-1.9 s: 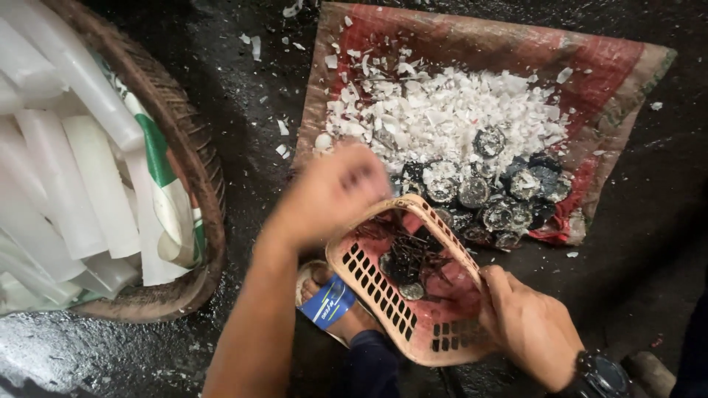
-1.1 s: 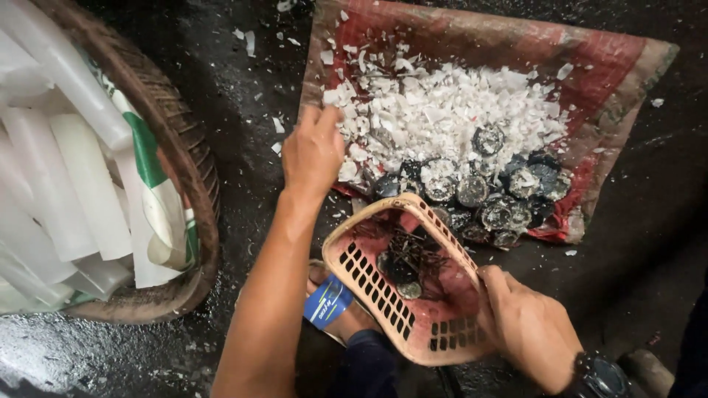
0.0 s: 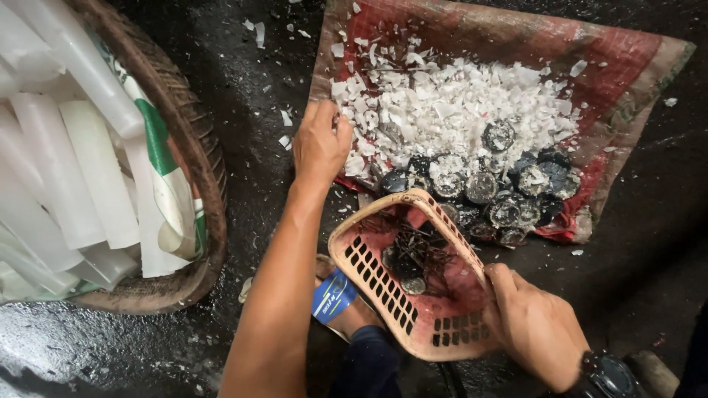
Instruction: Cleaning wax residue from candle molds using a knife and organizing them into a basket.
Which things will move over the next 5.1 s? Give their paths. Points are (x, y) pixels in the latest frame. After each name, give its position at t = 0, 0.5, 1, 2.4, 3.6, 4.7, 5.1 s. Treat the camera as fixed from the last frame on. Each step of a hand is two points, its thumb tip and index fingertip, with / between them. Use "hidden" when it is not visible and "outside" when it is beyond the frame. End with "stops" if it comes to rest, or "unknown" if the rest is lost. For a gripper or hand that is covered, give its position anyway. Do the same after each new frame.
left hand: (341, 116)/(337, 119) (334, 116)/(338, 105) (370, 105)/(374, 115) (372, 170)/(389, 160) (354, 106)/(357, 108) (365, 106)/(374, 109) (377, 199)/(380, 201)

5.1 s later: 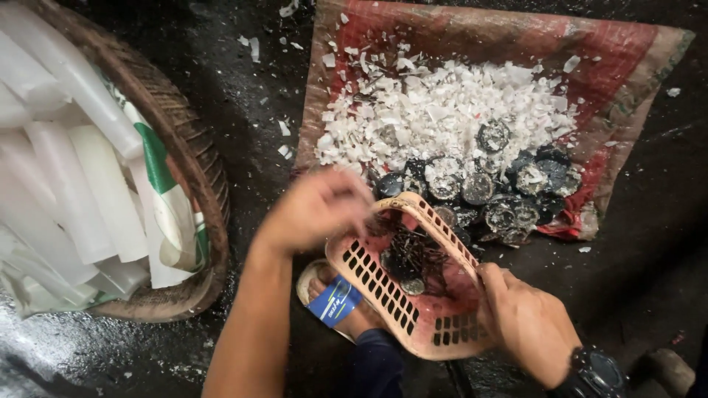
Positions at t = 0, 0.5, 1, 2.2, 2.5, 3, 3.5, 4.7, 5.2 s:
left hand: (367, 206)/(370, 208) (353, 103)/(352, 91) (340, 115)/(340, 120) (346, 76)/(351, 61) (330, 91)/(334, 85) (352, 73)/(352, 64) (350, 93)/(342, 93) (357, 110)/(350, 102) (377, 201)/(376, 205)

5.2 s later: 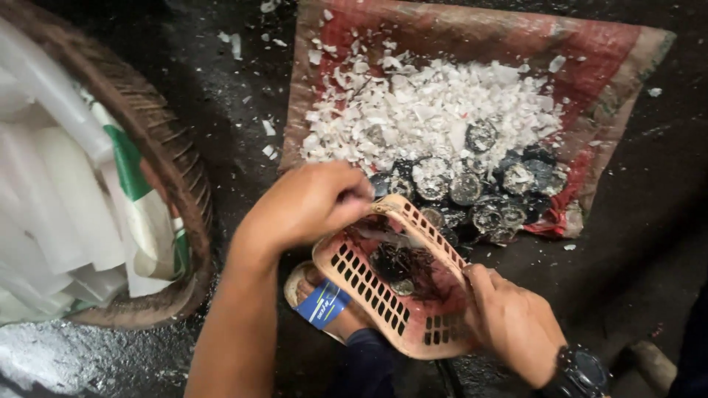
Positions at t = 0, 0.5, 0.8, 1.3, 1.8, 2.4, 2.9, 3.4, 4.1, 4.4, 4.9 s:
pink plastic basket: (399, 279) (400, 280) (401, 279) (401, 277) (398, 278) (404, 283) (401, 281) (400, 280) (401, 279) (396, 283) (397, 305)
left hand: (365, 203)/(364, 206) (356, 84)/(362, 85) (372, 90)/(390, 86) (400, 78)/(386, 91) (345, 116)/(346, 115) (379, 257)/(389, 242) (372, 79)/(384, 68) (376, 81)/(380, 79) (368, 76)/(376, 85) (343, 162)/(342, 175) (334, 143)/(359, 120)
right hand: (474, 302)/(481, 299) (472, 302)/(479, 298) (473, 299)/(479, 297) (474, 300)/(477, 295) (475, 299)/(480, 296) (474, 303)/(479, 298) (473, 301)/(477, 299) (472, 301)/(474, 295) (470, 300)/(478, 297) (470, 296)/(477, 293) (467, 319)/(475, 310)

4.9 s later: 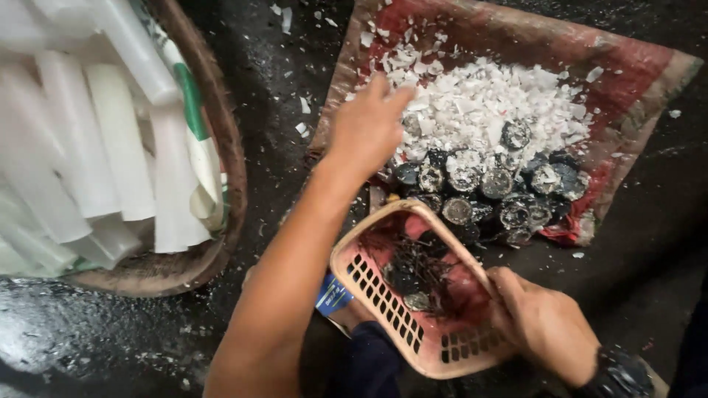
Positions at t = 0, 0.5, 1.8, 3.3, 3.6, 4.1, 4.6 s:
pink plastic basket: (420, 290) (423, 280) (421, 280) (425, 277) (426, 276) (419, 283) (415, 266)
left hand: (385, 119)/(412, 100) (391, 66)/(405, 49) (416, 167)/(406, 185) (453, 92)/(471, 82) (418, 79)/(442, 67) (399, 121)/(417, 96) (409, 51)/(397, 8)
right hand: (491, 308)/(501, 299) (495, 300)/(498, 291) (490, 298)/(500, 293) (490, 295)/(492, 283) (492, 297)/(492, 287) (498, 308)/(499, 288) (503, 292)/(501, 274)

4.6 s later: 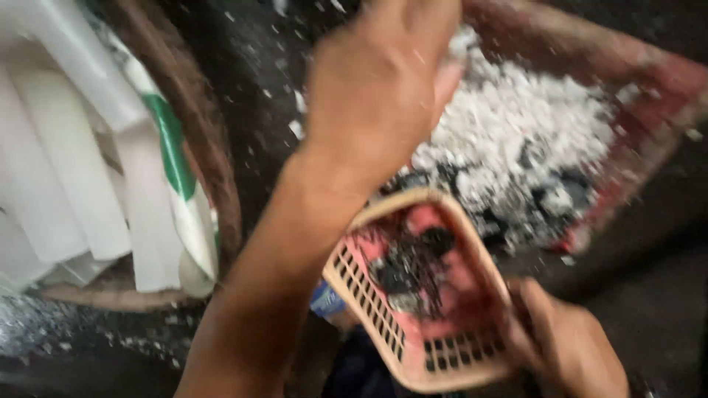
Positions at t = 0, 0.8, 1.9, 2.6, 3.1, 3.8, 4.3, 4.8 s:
pink plastic basket: (420, 290) (669, 356) outside outside outside (511, 372) (441, 352) (427, 354)
right hand: (510, 330)/(508, 308) outside outside/(696, 375) outside (590, 383)/(598, 357) (582, 375)/(589, 349) (504, 341)/(510, 318) (496, 328)/(491, 311)

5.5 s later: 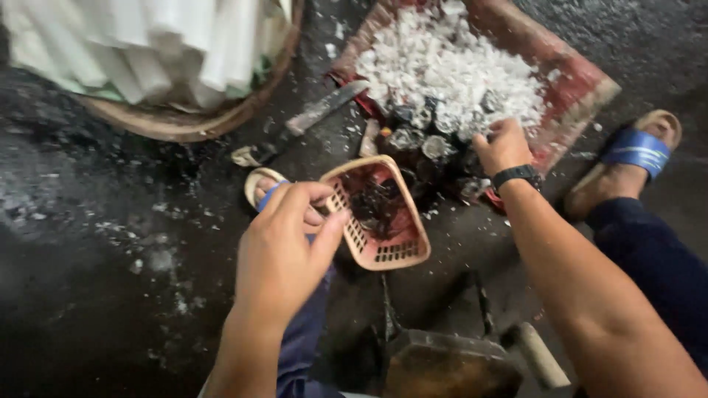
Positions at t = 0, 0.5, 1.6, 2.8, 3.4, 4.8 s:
long knife with black handle: (301, 123) (302, 119) (488, 98) (427, 98) (462, 106) (493, 117)
round black mold cap: hidden (483, 127) (526, 56) hidden hidden hidden
round black mold cap: hidden hidden hidden (501, 106) (487, 78) (519, 65)
left hand: (342, 216)/(329, 196) (286, 138)/(273, 124) (465, 194)/(447, 134) (412, 193)/(381, 133) (436, 200)/(418, 141) (452, 197)/(450, 142)
right hand: (479, 136)/(493, 130) (468, 132)/(479, 129) (541, 73)/(549, 65) (493, 116)/(506, 100) (499, 81)/(505, 79) (541, 59)/(522, 53)

